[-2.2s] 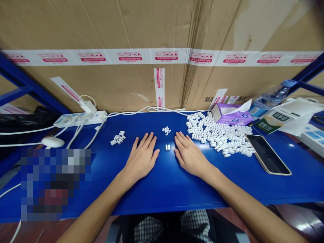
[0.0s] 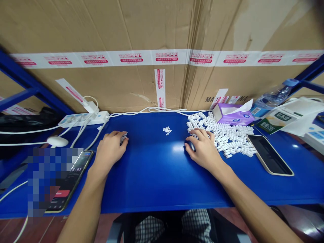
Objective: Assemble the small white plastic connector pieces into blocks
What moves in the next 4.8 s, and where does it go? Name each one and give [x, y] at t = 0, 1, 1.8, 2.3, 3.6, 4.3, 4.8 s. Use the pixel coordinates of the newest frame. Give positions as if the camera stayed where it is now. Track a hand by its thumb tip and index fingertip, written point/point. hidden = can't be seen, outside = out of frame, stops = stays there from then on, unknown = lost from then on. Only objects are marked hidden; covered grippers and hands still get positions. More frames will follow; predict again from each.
white plastic connector block: [124, 138] [136, 137] [151, 142] [166, 147] stops
tiny white plastic insert: hidden hidden hidden hidden hidden [175, 142] [166, 142]
left hand: [126, 138]/[126, 133] [133, 135]/[134, 138] [150, 142]/[151, 143] [166, 149]/[165, 139] [163, 149]/[164, 139] [163, 149]/[167, 145] [163, 148]/[164, 145]
right hand: [187, 142]/[186, 142] [186, 143]/[185, 142] [186, 144]/[184, 142] [185, 145]/[182, 139] [172, 134]/[171, 134] [176, 143]/[172, 145] [167, 144]/[165, 146]

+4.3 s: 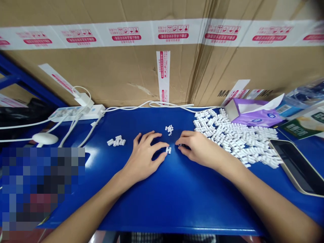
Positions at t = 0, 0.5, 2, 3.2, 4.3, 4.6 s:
tiny white plastic insert: [179, 145] [168, 146] [167, 148] hidden hidden hidden
left hand: [164, 152]/[169, 147] [164, 152]/[166, 148] [164, 153]/[166, 149] [164, 153]/[166, 149] [160, 147]/[162, 141] [160, 147]/[165, 136]
right hand: [181, 146]/[176, 148] [170, 149]/[167, 151] [170, 150]/[167, 152] [168, 154]/[166, 150] [172, 155]/[171, 134] [171, 156]/[174, 134]

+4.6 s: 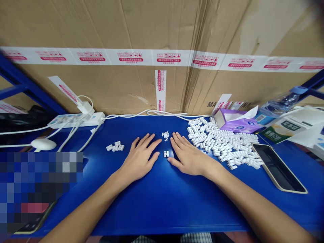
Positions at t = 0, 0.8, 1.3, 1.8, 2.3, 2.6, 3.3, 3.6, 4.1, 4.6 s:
tiny white plastic insert: hidden [164, 139] [160, 146] [158, 148] [162, 151] [164, 152] hidden hidden hidden hidden
left hand: [157, 152]/[161, 141] [162, 140]/[166, 139] [160, 146]/[160, 146] [158, 147]/[161, 146] [162, 149]/[165, 149] [164, 150]/[166, 152] [165, 150]/[166, 151] [164, 152]/[165, 152] [159, 143]/[161, 139] [160, 150]/[160, 137]
right hand: [168, 160]/[170, 139] [167, 159]/[170, 138] [168, 159]/[169, 139] [168, 155]/[166, 150] [168, 155]/[166, 151] [167, 155]/[166, 151] [167, 155]/[166, 152] [167, 154]/[166, 152] [167, 155]/[167, 148] [170, 156]/[170, 142]

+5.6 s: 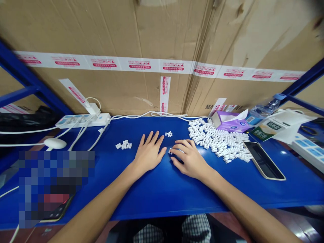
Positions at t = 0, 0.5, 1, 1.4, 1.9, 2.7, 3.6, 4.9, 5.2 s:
white plastic connector block: [170, 151] [183, 144] hidden hidden hidden hidden hidden hidden hidden
white plastic connector block: hidden hidden hidden hidden hidden [126, 146] [167, 157] [174, 152] [174, 152]
right hand: [172, 157]/[169, 152] [184, 144]/[183, 145] [192, 140]/[191, 142] [192, 140]/[191, 141] [190, 139]/[190, 140] [190, 140]/[189, 141] [185, 144]/[183, 144] [178, 152]/[172, 140] [178, 150]/[171, 139]

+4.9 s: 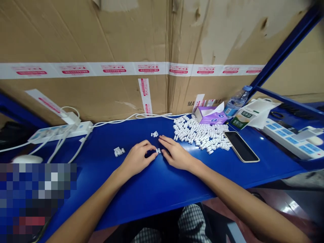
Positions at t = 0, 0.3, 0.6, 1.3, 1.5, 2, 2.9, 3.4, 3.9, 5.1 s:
tiny white plastic insert: hidden hidden hidden [157, 139] [157, 139] [158, 143] [157, 147] [157, 150] hidden hidden
right hand: [162, 151]/[155, 140] [162, 149]/[155, 140] [160, 140]/[154, 138] [159, 138]/[157, 140] [159, 139]/[158, 142] [161, 142]/[158, 145] [159, 146]/[155, 149] [160, 149]/[155, 152] [162, 149]/[156, 152] [160, 151]/[155, 150]

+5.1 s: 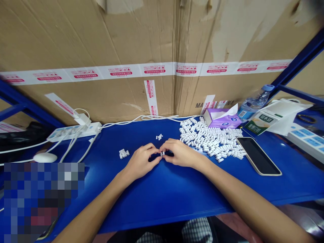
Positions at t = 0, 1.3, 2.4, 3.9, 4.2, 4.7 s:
left hand: [159, 156]/[162, 155] [156, 146]/[156, 138] [155, 148]/[157, 150] [159, 149]/[162, 151] stops
right hand: [164, 156]/[160, 154] [166, 150]/[168, 135] [166, 148]/[162, 147] [164, 153]/[160, 151] stops

